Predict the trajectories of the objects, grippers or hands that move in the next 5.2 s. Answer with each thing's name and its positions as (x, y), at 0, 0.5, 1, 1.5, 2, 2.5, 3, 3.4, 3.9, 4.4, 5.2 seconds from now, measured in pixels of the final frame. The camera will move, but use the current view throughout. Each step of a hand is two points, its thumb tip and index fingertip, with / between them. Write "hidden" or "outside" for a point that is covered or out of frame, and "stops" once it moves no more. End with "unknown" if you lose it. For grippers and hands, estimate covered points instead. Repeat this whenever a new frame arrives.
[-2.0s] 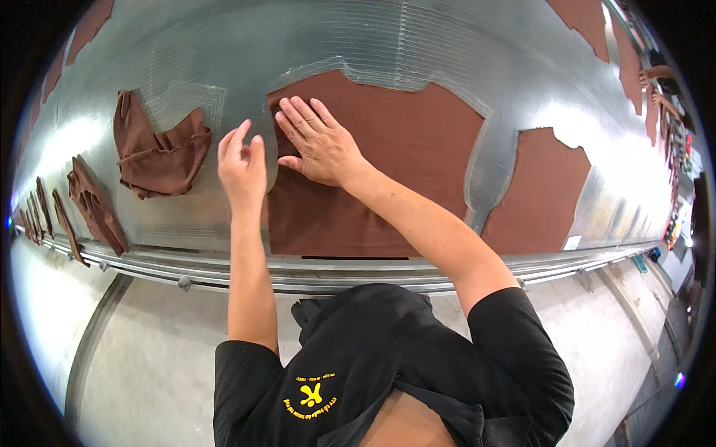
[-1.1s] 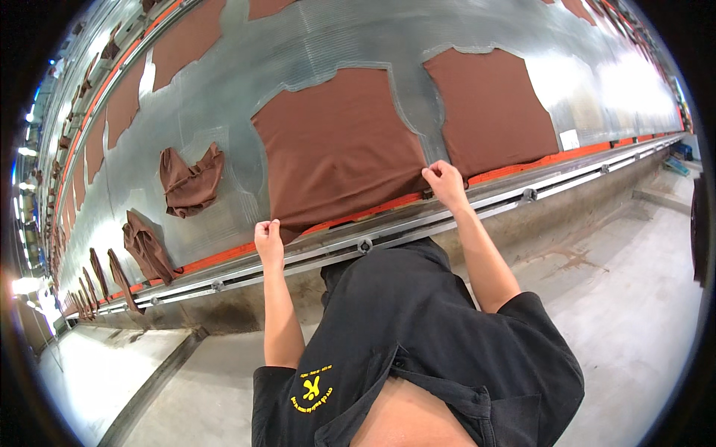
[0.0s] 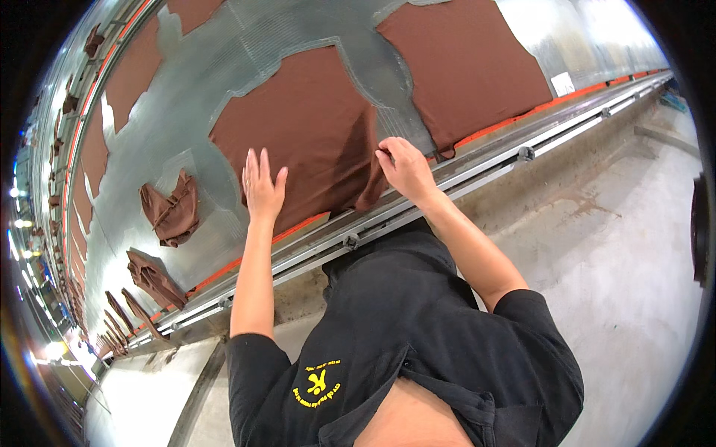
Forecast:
brown shirt fabric panel: (308, 136) (310, 136) (307, 137) (297, 139) (302, 135) (294, 140) stops
left hand: (283, 169)/(262, 150) (358, 113)/(356, 83) (394, 172)/(397, 140) (269, 205)/(263, 203) (266, 221)/(258, 220) (257, 228)/(247, 211) (259, 222)/(253, 220) (252, 226)/(255, 229) (262, 185)/(260, 185) (243, 150)/(240, 149) (270, 169)/(267, 169)
right hand: (380, 155)/(382, 145) (383, 164)/(391, 159) (415, 165)/(421, 161) (329, 155)/(321, 124) (325, 227)/(306, 205) (278, 126)/(274, 94) (271, 179)/(258, 164) (270, 230)/(249, 201) (276, 113)/(273, 111) (278, 112)/(281, 111) (424, 224)/(428, 228)

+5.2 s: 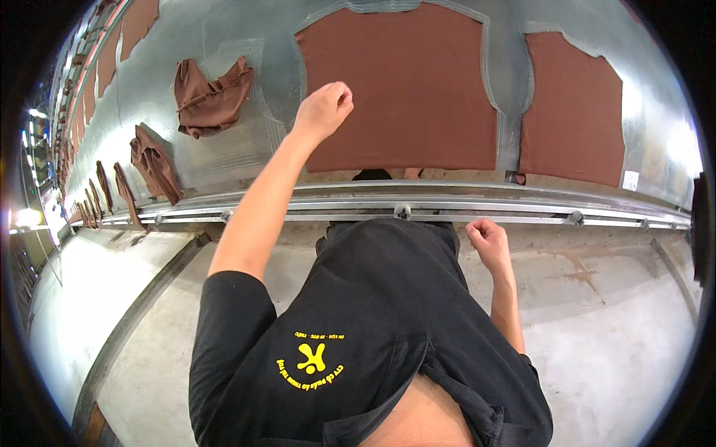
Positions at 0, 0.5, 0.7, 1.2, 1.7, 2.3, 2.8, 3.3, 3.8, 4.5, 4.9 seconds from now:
brown shirt fabric panel: (210, 103) (210, 103) (210, 103) (210, 103) (210, 103) (210, 103) (202, 100) (175, 280) (191, 274) (178, 274) (191, 248)
left hand: (349, 99)/(344, 98) (353, 97)/(346, 96) (363, 111)/(351, 111) (333, 290)/(337, 296) (349, 292)/(355, 291) (289, 275)/(294, 271) (264, 269)/(268, 266) (187, 272)/(182, 262) (188, 283)/(187, 279) (174, 269)/(180, 261) (173, 246)/(179, 239)
right hand: (468, 227)/(469, 232) (467, 254)/(467, 257) (482, 227)/(481, 232) (386, 96)/(386, 64) (343, 91)/(347, 60) (274, 146)/(273, 128) (220, 92)/(226, 84) (176, 280)/(176, 272) (216, 250)/(213, 247) (195, 252)/(201, 234) (219, 237)/(230, 226)

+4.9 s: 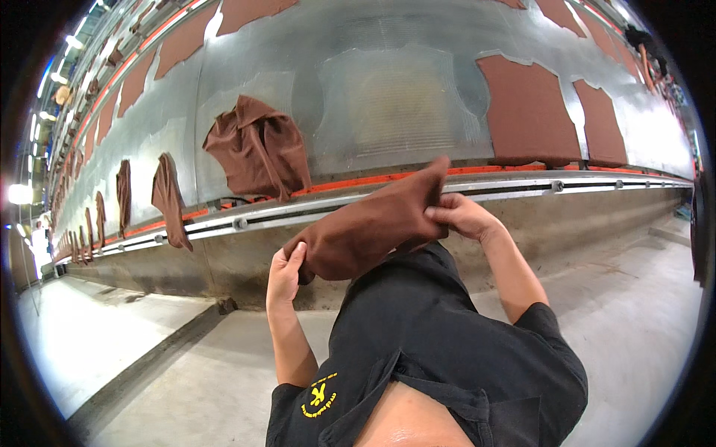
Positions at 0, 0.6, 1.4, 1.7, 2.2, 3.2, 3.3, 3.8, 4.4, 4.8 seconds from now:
brown shirt fabric panel: (369, 229) (416, 131) (393, 145) (393, 148) (397, 141) stops
left hand: (299, 244)/(308, 237) (311, 157)/(320, 155) (319, 162)/(326, 161) (321, 165)/(327, 164) (330, 154)/(335, 161) (334, 156)/(342, 160) stops
right hand: (425, 210)/(419, 209) (478, 132)/(472, 135) (455, 104)/(455, 106) (447, 105)/(447, 105) (443, 108)/(445, 111) (448, 102)/(451, 103) (448, 102)/(451, 103) (451, 99)/(453, 100) (467, 114)/(472, 117) (522, 222)/(528, 226)

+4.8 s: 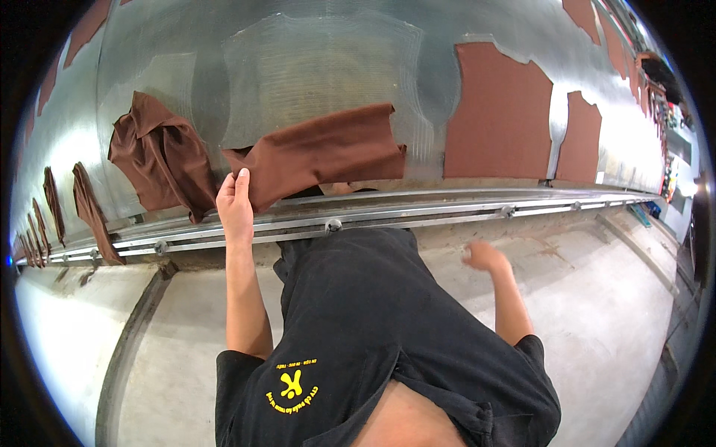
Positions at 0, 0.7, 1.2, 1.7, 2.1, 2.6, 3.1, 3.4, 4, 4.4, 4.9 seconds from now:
brown shirt fabric panel: (319, 150) (318, 153) (319, 150) (314, 148) (314, 147) (316, 149) (324, 193) (334, 168) (323, 101) (320, 100) (320, 106)
left hand: (240, 169)/(249, 171) (241, 177)/(250, 177) (239, 169)/(247, 175) (242, 175)/(251, 179) (241, 178)/(250, 182) (234, 179)/(241, 179) (245, 197)/(251, 196) (225, 196)/(228, 195) (196, 95)/(204, 93) (226, 76)/(232, 82) (227, 89)/(232, 96)
right hand: (457, 240)/(464, 243) (402, 87)/(404, 88) (423, 100)/(430, 104) (449, 197)/(450, 195) (449, 187)/(454, 188) (392, 137)/(400, 135) (394, 190)/(390, 197) (433, 164)/(420, 160) (442, 71)/(432, 70) (413, 65)/(410, 69) (412, 71)/(409, 76)

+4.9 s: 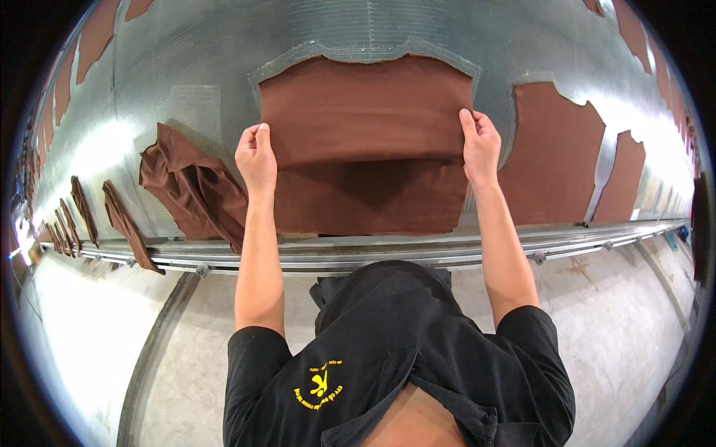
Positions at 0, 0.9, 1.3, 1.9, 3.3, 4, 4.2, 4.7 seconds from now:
left hand: (261, 124)/(268, 129) (264, 125)/(267, 128) (286, 125)/(276, 116) (335, 79)/(317, 37) (408, 139)/(419, 96) (465, 130)/(475, 91) (459, 128)/(461, 84) (252, 149)/(232, 142)
right hand: (465, 110)/(460, 113) (461, 114)/(459, 117) (473, 118)/(471, 120) (481, 141)/(478, 141) (483, 157)/(478, 157) (481, 171)/(476, 170) (487, 172)/(481, 170) (479, 190)/(477, 190)

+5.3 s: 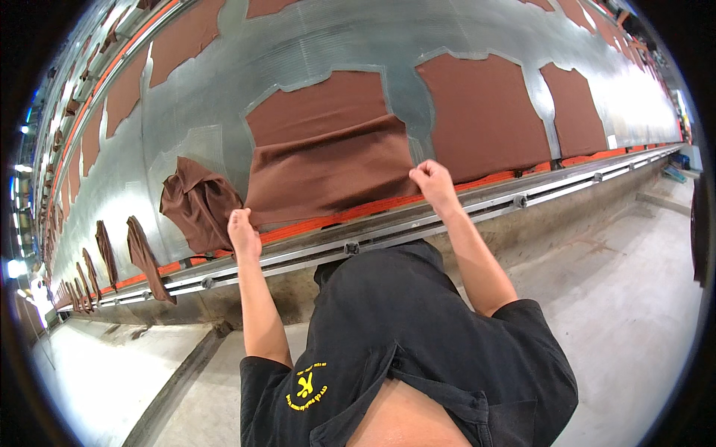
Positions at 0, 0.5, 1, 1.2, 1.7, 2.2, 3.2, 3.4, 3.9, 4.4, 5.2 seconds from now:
brown shirt fabric panel: (327, 148) (313, 120) (331, 162) (329, 162) (329, 157) (335, 151) (326, 153) (326, 153) (329, 154) (327, 146) (325, 145)
left hand: (244, 208)/(247, 213) (188, 179)/(187, 168) (257, 241)/(256, 236) (264, 245)/(264, 241) (284, 199)/(275, 184) (370, 186)/(366, 149) (374, 207)/(368, 183) (286, 219)/(276, 211) (270, 203)/(263, 205) (269, 207)/(260, 206) (280, 207)/(265, 196)
right hand: (411, 171)/(414, 176) (430, 96)/(421, 92) (426, 192)/(423, 190) (421, 203)/(419, 202) (411, 165)/(416, 166) (410, 159)/(414, 161) (371, 167)/(377, 143) (341, 113)/(349, 85) (344, 217)/(325, 196) (282, 165)/(265, 142) (306, 238)/(287, 216)

